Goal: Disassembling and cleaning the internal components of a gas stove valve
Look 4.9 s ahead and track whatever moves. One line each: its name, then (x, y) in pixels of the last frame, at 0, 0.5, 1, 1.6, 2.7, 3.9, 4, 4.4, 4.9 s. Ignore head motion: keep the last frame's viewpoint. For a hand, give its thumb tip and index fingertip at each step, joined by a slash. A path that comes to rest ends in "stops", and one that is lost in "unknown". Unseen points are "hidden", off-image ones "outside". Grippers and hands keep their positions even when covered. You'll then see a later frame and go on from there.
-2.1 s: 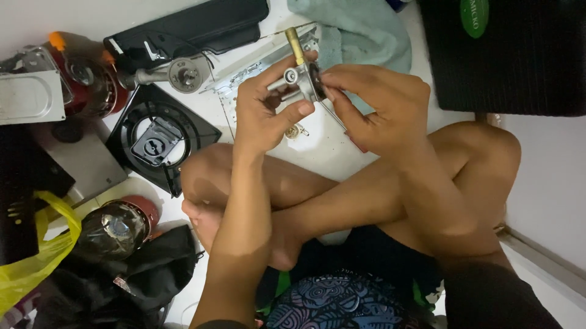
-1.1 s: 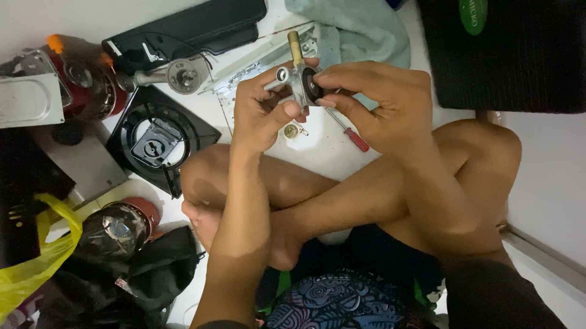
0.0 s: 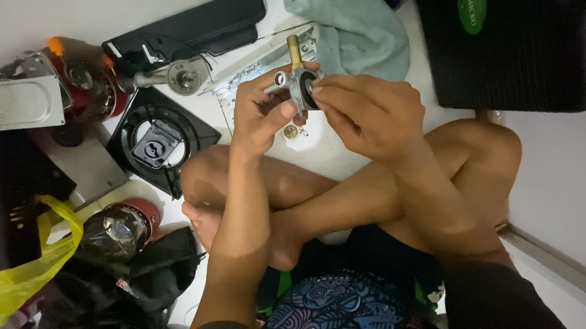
right hand: (324, 95)/(320, 91) (327, 96)/(319, 98) (328, 93)/(317, 94) (327, 92)/(320, 95) (317, 106)/(325, 88) (319, 99)/(321, 91) (322, 96)/(323, 91) (321, 101)/(323, 93) (325, 96)/(317, 95)

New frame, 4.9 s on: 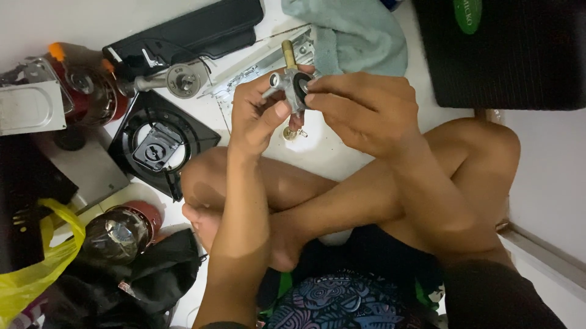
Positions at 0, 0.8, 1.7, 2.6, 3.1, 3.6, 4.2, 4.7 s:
metal gas valve with brass stem and black diaphragm: (294, 89) (294, 88) (302, 111) (303, 109) (298, 105) (304, 110) (311, 116) (292, 102)
left hand: (288, 106)/(304, 70) (290, 107)/(305, 68) (291, 121)/(309, 118) (289, 115)/(299, 119) (280, 93)/(293, 117) (282, 87)/(294, 107) (292, 124)/(310, 104) (295, 124)/(293, 66)
right hand: (320, 97)/(312, 96) (318, 100)/(309, 103) (321, 128)/(312, 119) (324, 128)/(320, 118) (303, 134)/(306, 112) (301, 139)/(300, 99) (311, 141)/(313, 120) (320, 109)/(327, 93)

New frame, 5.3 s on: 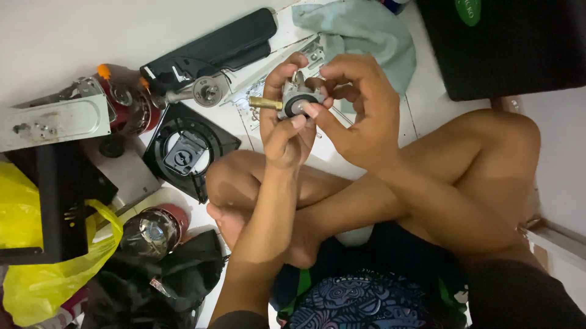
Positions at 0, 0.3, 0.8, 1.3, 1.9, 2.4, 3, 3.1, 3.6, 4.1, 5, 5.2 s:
metal gas valve with brass stem and black diaphragm: (296, 100) (297, 100) (306, 96) (301, 87) (301, 97) (298, 95) (303, 82) (302, 81) (300, 77) (298, 80) stops
left hand: (302, 122)/(294, 69) (299, 118)/(296, 70) (296, 110)/(299, 61) (297, 98)/(291, 59) (309, 111)/(298, 65) (290, 107)/(285, 58) (307, 107)/(295, 60) (308, 105)/(294, 59) (308, 102)/(284, 56) (293, 99)/(285, 58) (288, 92)/(298, 63) (285, 90)/(297, 65)
right hand: (308, 109)/(325, 76) (307, 111)/(314, 82) (315, 101)/(321, 79) (309, 97)/(316, 71) (312, 97)/(320, 82) (312, 99)/(317, 85) (319, 96)/(314, 91) (320, 95)/(314, 88) (323, 90)/(314, 80) (320, 89)/(311, 77) (317, 85)/(315, 81) (320, 85)/(314, 83)

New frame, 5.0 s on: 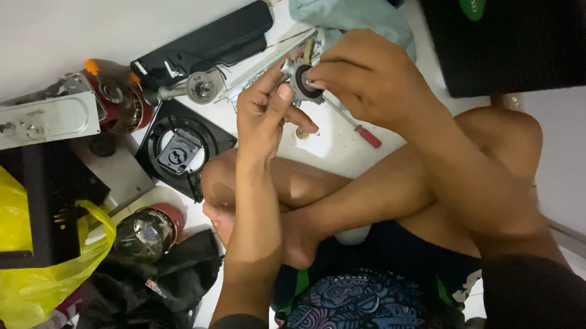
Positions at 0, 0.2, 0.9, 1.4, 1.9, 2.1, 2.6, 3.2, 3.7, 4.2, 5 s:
metal gas valve with brass stem and black diaphragm: (301, 78) (301, 77) (298, 91) (303, 95) (303, 96) (303, 95) (304, 96) (309, 100) (302, 88) (301, 86) (305, 82)
left hand: (287, 88)/(296, 58) (283, 86)/(296, 60) (297, 112)/(303, 68) (292, 101)/(308, 74) (294, 100)/(307, 74) (292, 102)/(307, 73) (298, 103)/(306, 71) (305, 106)/(311, 75) (303, 112)/(288, 60) (312, 117)/(274, 66) (312, 112)/(279, 62)
right hand: (317, 80)/(314, 76) (320, 80)/(314, 78) (314, 85)/(313, 80) (309, 131)/(310, 97) (306, 125)/(309, 88) (305, 123)/(318, 85) (310, 120)/(314, 83) (311, 123)/(309, 81) (311, 108)/(313, 95) (318, 91)/(311, 84) (320, 89)/(323, 78)

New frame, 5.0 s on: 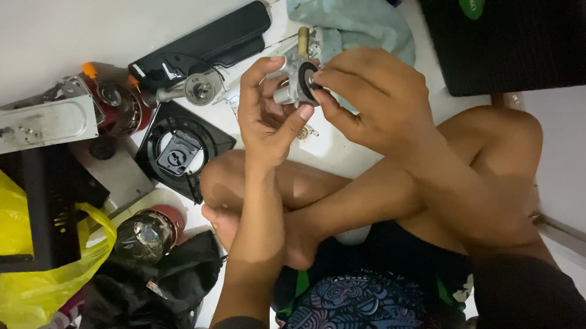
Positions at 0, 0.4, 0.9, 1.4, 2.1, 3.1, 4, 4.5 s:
metal gas valve with brass stem and black diaphragm: (301, 81) (296, 83) (291, 88) (289, 92) (288, 93) (285, 91) (294, 90) (294, 87)
left hand: (310, 111)/(275, 61) (305, 106)/(271, 68) (297, 107)/(267, 74) (288, 121)/(269, 79) (292, 120)/(269, 81) (287, 118)/(269, 74) (307, 105)/(283, 77) (311, 103)/(285, 69)
right hand: (317, 88)/(319, 78) (315, 84)/(314, 82) (308, 95)/(305, 91) (307, 100)/(301, 95) (304, 102)/(299, 96) (301, 105)/(297, 98) (309, 105)/(309, 86) (313, 92)/(309, 85)

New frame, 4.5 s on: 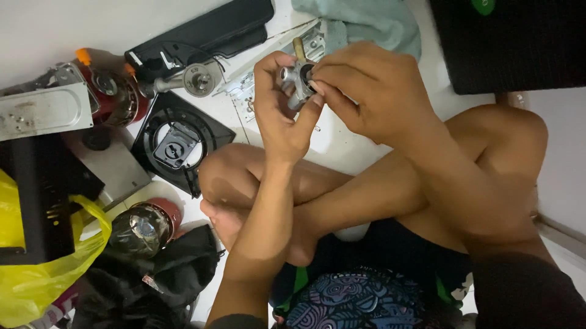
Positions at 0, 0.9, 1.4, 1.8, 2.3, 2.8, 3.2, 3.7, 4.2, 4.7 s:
metal gas valve with brass stem and black diaphragm: (301, 80) (305, 78) (306, 79) (311, 83) stops
left hand: (317, 97)/(292, 61) (331, 101)/(287, 66) (334, 103)/(288, 69) (332, 105)/(289, 77) (331, 109)/(286, 86) (333, 106)/(286, 78) (333, 106)/(287, 76) (337, 108)/(289, 80) (334, 106)/(286, 76) (332, 104)/(289, 73)
right hand: (320, 85)/(317, 78) (328, 85)/(327, 75) (333, 82)/(331, 75) (339, 90)/(337, 82) (340, 94)/(337, 87) (341, 88)/(338, 82) (345, 86)/(338, 80) (345, 85)/(339, 79) (343, 86)/(339, 76) (345, 90)/(335, 91)

